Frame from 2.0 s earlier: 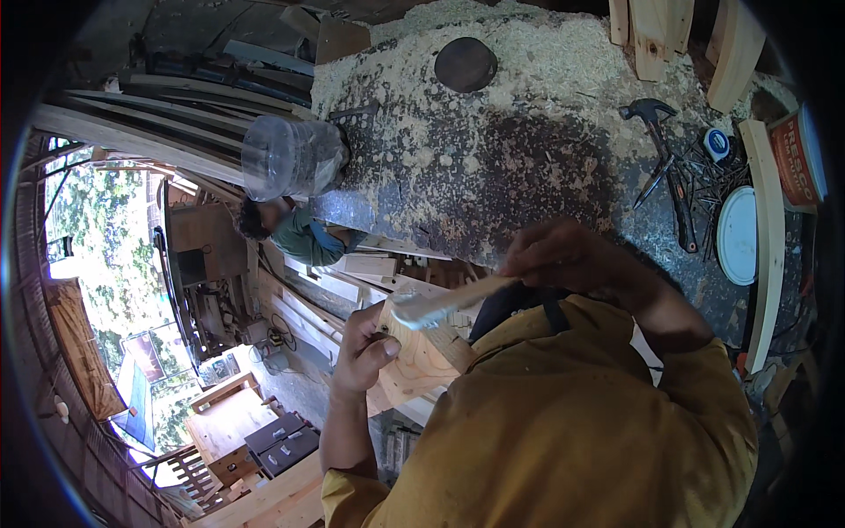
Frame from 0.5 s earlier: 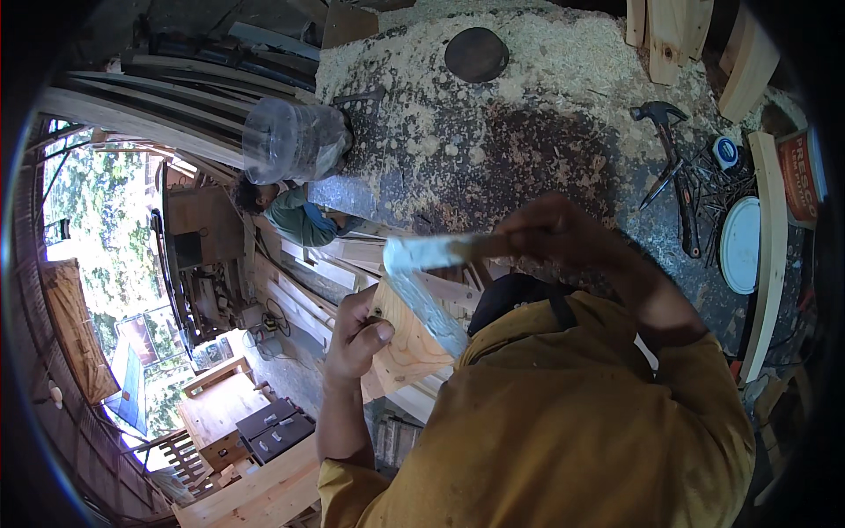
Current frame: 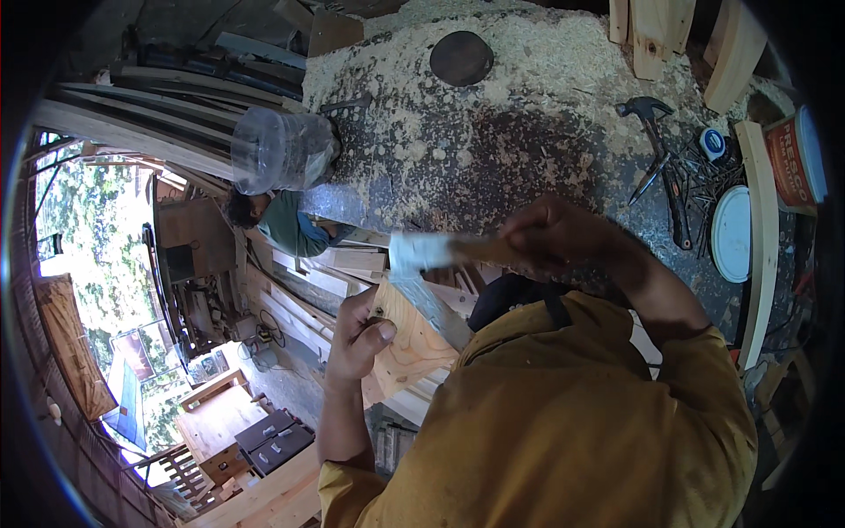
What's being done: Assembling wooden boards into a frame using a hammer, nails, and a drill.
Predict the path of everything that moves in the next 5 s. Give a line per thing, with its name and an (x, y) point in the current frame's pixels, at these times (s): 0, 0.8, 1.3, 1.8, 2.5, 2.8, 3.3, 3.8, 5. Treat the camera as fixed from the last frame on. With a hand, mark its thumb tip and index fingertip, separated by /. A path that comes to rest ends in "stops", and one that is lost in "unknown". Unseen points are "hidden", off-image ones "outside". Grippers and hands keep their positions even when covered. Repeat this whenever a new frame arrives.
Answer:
wooden glue spreader stick: (459, 249) (769, 209) hidden hidden hidden hidden hidden hidden hidden
wide knotty pine board: (412, 341) (405, 313) (490, 258) (494, 246) stops
curved wooden leg with drilled holes: (762, 242) (762, 242) (762, 242) (763, 228) (683, 160) (448, 17) (443, 125) (464, 135) (479, 125)
left hand: (393, 332)/(412, 299) (375, 277)/(391, 252) (503, 209)/(501, 209) (474, 225)/(468, 216) (709, 233)/(684, 133) outside (452, 163)/(440, 99) (477, 153)/(500, 109) (500, 120)/(506, 126)
right hand: (515, 239)/(499, 248) (569, 294)/(553, 278) unknown

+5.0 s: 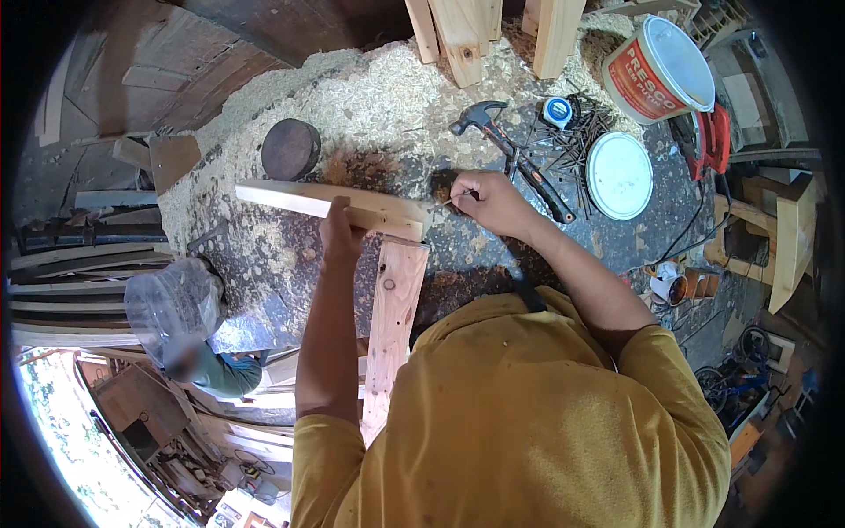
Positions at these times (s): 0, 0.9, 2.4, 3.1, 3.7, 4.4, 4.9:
wide knotty pine board: (392, 323) (392, 323) (392, 323) (400, 350) (405, 358) stops
curved wooden leg with drilled holes: (333, 209) (296, 184) (308, 210) (334, 217) (338, 241) stops
left hand: (349, 198)/(357, 198) (327, 199)/(330, 175) (345, 209)/(346, 197) (405, 274)/(410, 275) (408, 265)/(419, 266) (413, 259)/(416, 238) (415, 262)/(418, 239)
right hand: (461, 201)/(462, 198) (473, 212)/(471, 211) (445, 240)/(429, 182) (456, 249)/(438, 219) (444, 267)/(432, 236) (451, 266)/(436, 236) (453, 274)/(434, 231)

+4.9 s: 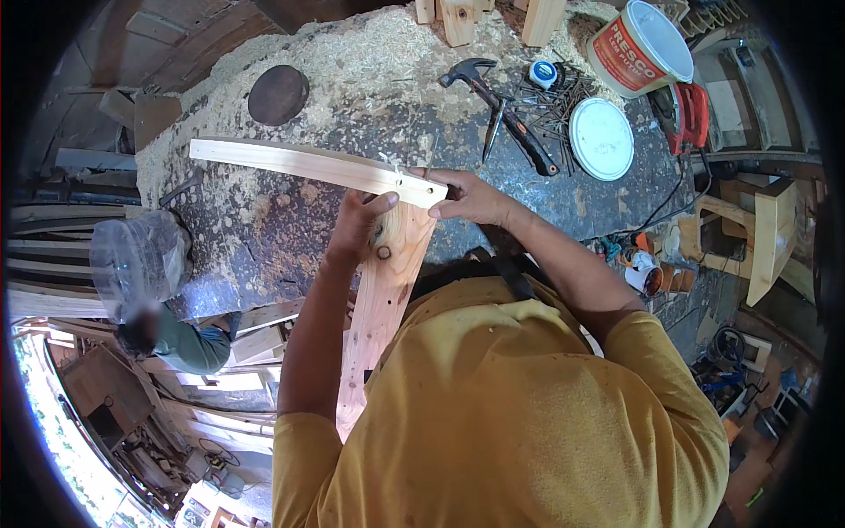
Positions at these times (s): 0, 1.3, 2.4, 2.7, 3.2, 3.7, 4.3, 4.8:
wide knotty pine board: (382, 297) (383, 282) (410, 282) (404, 283) (402, 281) (403, 283) (397, 283) (394, 287)
curved wooden leg with drilled holes: (322, 165) (320, 168) (339, 168) (333, 170) (330, 170) (334, 171) (330, 171) (326, 167)
right hand: (434, 215)/(415, 172) (584, 283)/(579, 291) (578, 316)/(566, 321) (578, 320)/(563, 324) (578, 335)/(560, 337) (590, 345)/(566, 347) (590, 339)/(572, 345) (440, 192)/(436, 178)

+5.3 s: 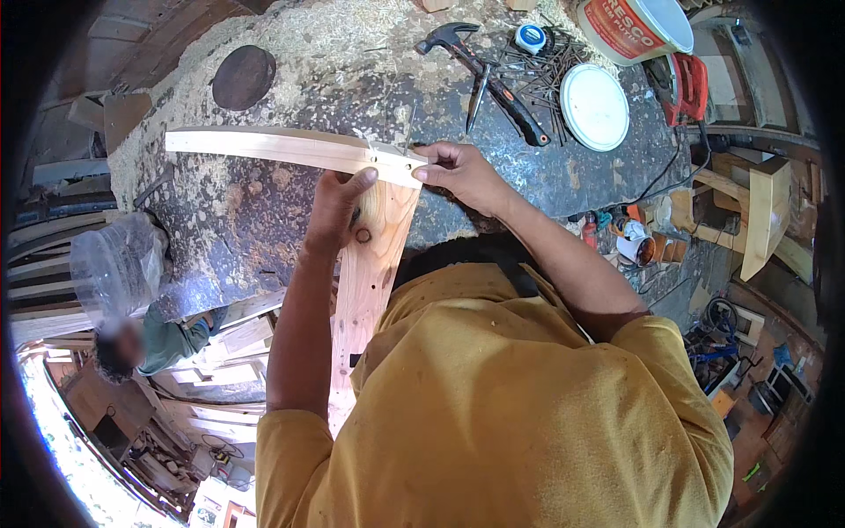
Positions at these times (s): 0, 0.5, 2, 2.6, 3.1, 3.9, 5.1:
curved wooden leg with drilled holes: (297, 148) (298, 148) (292, 149) (290, 147) (286, 147) (286, 147) (283, 168)
claw hammer with black and orange handle: (490, 81) (490, 81) (557, 40) (564, 57) (491, 84) (490, 98) (582, 41)
left hand: (375, 173)/(375, 158) (376, 174)/(374, 160) (372, 175)/(376, 160) (371, 176)/(374, 158) (371, 175)/(374, 158) (368, 174)/(372, 160) (368, 198)/(362, 173)
right hand: (417, 174)/(414, 159) (418, 175)/(415, 163) (564, 94)/(573, 86) (570, 68)/(560, 56) (518, 102)/(493, 74) (512, 112)/(490, 89) (569, 53)/(559, 56)

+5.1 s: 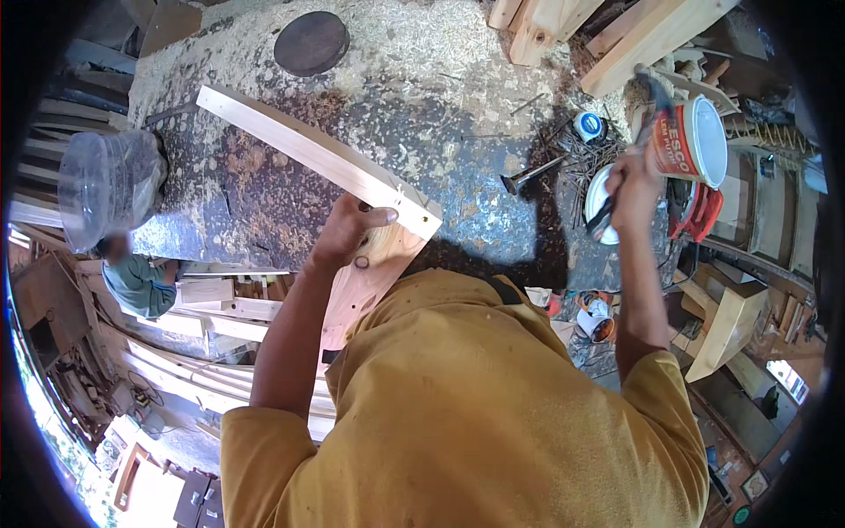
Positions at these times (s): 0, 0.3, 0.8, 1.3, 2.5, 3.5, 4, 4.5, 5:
wide knotty pine board: (363, 280) (359, 285) (352, 289) (346, 293) (335, 288) stops
curved wooden leg with drilled holes: (322, 156) (315, 162) (304, 177) (297, 179) stops
claw hammer with black and orange handle: (634, 152) (634, 155) (494, 228) (557, 192) (473, 223) stops
long steel nail: hidden hidden hidden hidden hidden (393, 182) (378, 194) (371, 196) (368, 199)
left hand: (394, 218)/(394, 190) (389, 222)/(390, 204) (376, 235)/(377, 208) (370, 236)/(370, 213) (352, 228)/(356, 220) (351, 235)/(358, 233) (349, 237)/(350, 245) (349, 238)/(352, 242) (349, 238)/(353, 238)
right hand: (619, 159)/(610, 157) (604, 179)/(599, 188) (545, 231)/(540, 207) (535, 239)/(529, 233) (503, 228)/(499, 212) (394, 183)/(397, 178) (379, 188)/(383, 183) (369, 194)/(372, 187) (369, 195)/(375, 193)

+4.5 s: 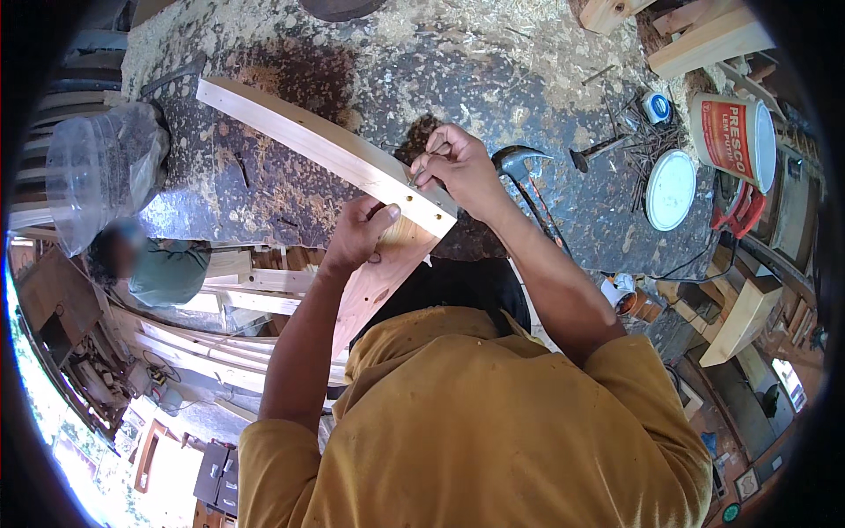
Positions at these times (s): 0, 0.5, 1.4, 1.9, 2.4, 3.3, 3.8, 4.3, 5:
claw hammer with black and orange handle: (528, 195) (528, 195) (520, 139) (524, 131) (538, 142) (530, 161) (589, 121) (494, 207) (546, 176)
long steel nail: (425, 164) (421, 167) (408, 145) (407, 148) (404, 153) (402, 160) (396, 173) hidden hidden
right hand: (423, 162)/(427, 152) (423, 162)/(430, 160) (511, 128)/(502, 130) (509, 114)/(503, 120) (507, 129)/(496, 125) (542, 152)/(536, 148) (566, 146)/(562, 142) (567, 164)/(561, 167) (570, 167)/(560, 158)

